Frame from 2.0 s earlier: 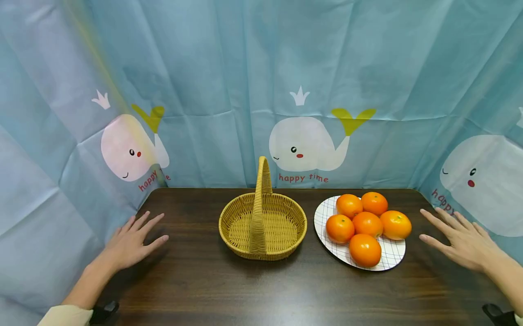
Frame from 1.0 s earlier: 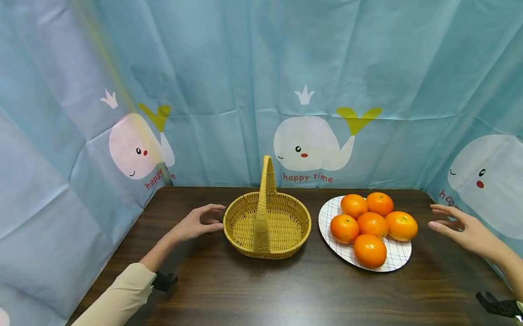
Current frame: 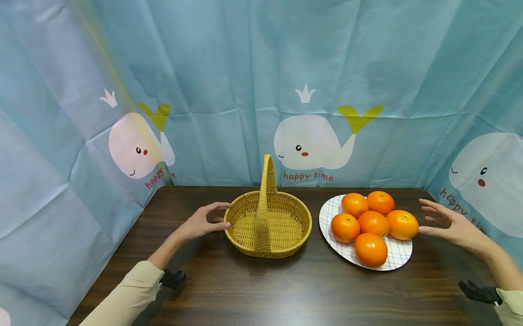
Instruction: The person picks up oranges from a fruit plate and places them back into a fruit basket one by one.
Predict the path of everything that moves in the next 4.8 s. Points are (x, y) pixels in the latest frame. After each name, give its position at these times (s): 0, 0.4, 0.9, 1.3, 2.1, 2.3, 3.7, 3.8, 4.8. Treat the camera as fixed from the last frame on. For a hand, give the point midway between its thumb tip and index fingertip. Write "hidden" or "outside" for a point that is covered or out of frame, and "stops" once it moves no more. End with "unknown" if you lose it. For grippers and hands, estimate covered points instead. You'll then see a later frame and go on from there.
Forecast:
orange: (402, 225) (402, 225) (403, 225) (418, 222) (384, 192) (371, 191) (316, 201) (312, 203) (300, 219)
right hand: (418, 214) (406, 220) (403, 223) (418, 218) (387, 190) (373, 189) (313, 198) (309, 200) (294, 216)

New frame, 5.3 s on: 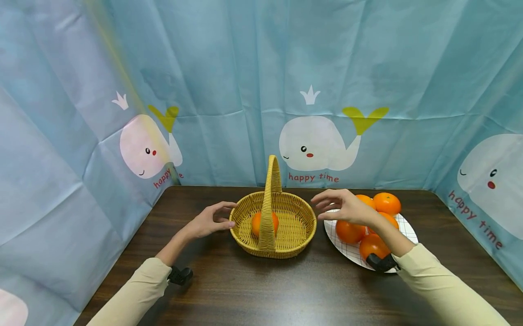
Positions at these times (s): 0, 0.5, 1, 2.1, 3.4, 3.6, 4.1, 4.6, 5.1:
orange: (387, 205) (387, 205) (387, 205) (387, 205) (387, 205) (387, 205) (387, 203) (398, 204) (403, 203)
right hand: (312, 211) (341, 205) (362, 206) (396, 220) (388, 198) (386, 201) (389, 201) (400, 202) (407, 202)

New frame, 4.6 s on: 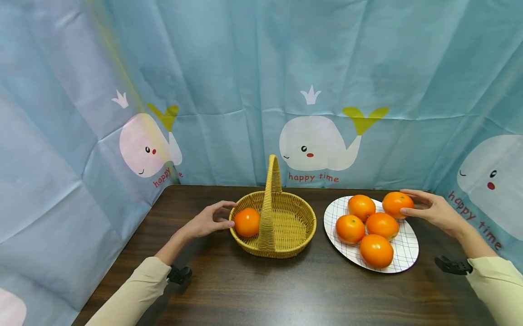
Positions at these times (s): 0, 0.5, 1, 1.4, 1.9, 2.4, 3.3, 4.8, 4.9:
orange: (398, 205) (403, 203) (399, 199) (392, 195) (379, 192) (362, 189) (319, 200) (293, 226) (275, 216)
right hand: (400, 202) (407, 202) (403, 198) (394, 193) (382, 190) (364, 187) (320, 198) (298, 220) (300, 219)

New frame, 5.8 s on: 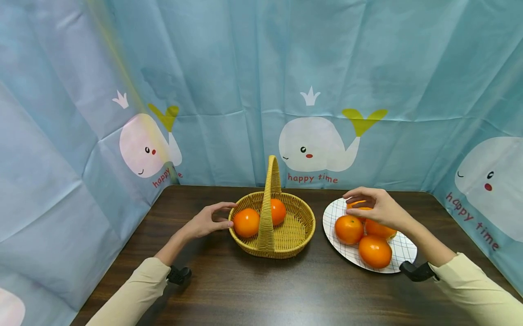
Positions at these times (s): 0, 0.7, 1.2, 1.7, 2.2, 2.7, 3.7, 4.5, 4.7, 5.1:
orange: (381, 228) (381, 228) (381, 228) (381, 228) (381, 226) (388, 218) (365, 196) (325, 199) (318, 203) (305, 210)
right hand: (343, 207) (376, 212) (382, 216) (379, 221) (379, 222) (386, 213) (364, 192) (324, 196) (316, 200) (303, 208)

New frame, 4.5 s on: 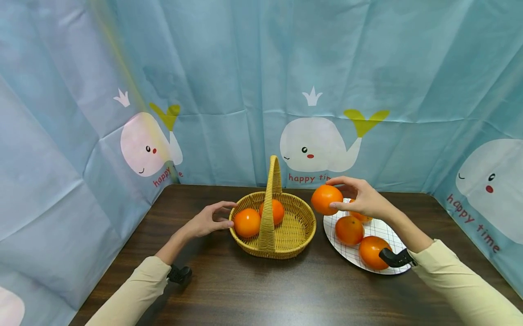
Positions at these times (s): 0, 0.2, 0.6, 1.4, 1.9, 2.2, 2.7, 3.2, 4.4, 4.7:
orange: (327, 199) (320, 204) (307, 211) (296, 226) (279, 235) stops
right hand: (325, 197) (318, 201) (304, 209) (290, 225) (301, 219) (318, 211) (353, 207) (376, 207) (359, 207) (362, 206)

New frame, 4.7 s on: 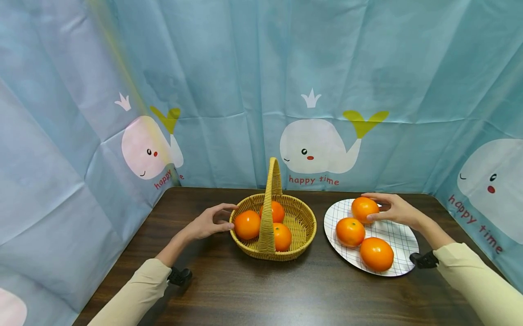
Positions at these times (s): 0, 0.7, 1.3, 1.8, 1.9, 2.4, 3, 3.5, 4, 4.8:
orange: (365, 210) (382, 215) (374, 204) (364, 201) (361, 200) (353, 199) (334, 201) (314, 206) (304, 213) (296, 220)
right hand: (362, 207) (381, 212) (374, 202) (363, 199) (361, 198) (351, 197) (332, 200) (311, 205) (300, 213) (296, 219)

